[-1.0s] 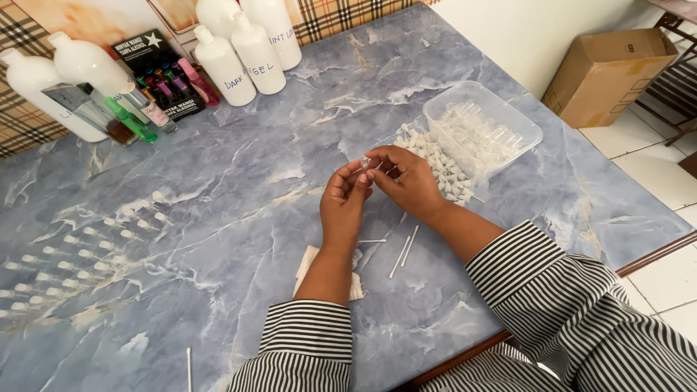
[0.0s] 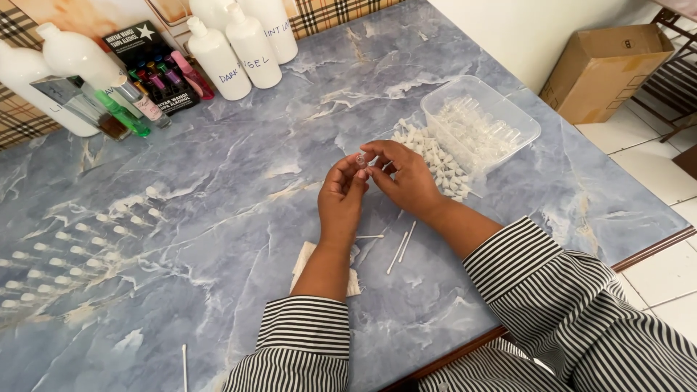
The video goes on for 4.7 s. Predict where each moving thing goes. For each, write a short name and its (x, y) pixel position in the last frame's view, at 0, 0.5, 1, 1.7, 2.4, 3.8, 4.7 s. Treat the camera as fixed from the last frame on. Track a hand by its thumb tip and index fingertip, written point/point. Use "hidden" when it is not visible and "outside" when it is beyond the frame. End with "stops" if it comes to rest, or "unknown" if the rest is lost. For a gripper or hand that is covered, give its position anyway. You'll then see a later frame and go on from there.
left hand: (363, 170)/(359, 154) (362, 171)/(357, 156) (356, 173)/(352, 157) (353, 169)/(341, 148) (346, 165)/(337, 149) (361, 174)/(352, 162) (363, 173)/(351, 152)

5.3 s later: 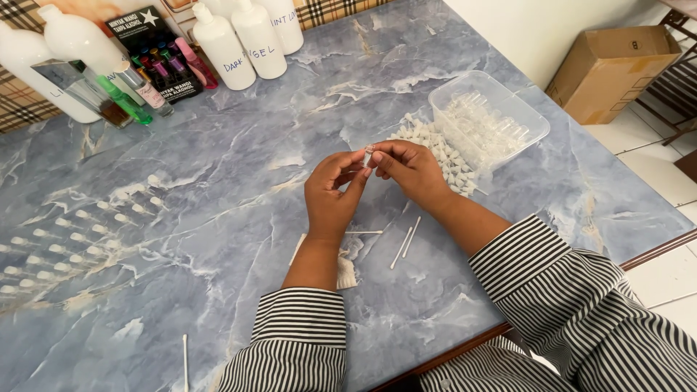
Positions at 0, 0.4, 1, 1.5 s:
small clear vial: (367, 157) (366, 159) (351, 152) (336, 152)
left hand: (371, 169)/(362, 152) (368, 168)/(359, 154) (354, 161)/(344, 144) (341, 161)/(327, 143)
right hand: (375, 155)/(368, 151) (372, 158)/(368, 152) (366, 167)/(361, 147) (351, 223)/(352, 213)

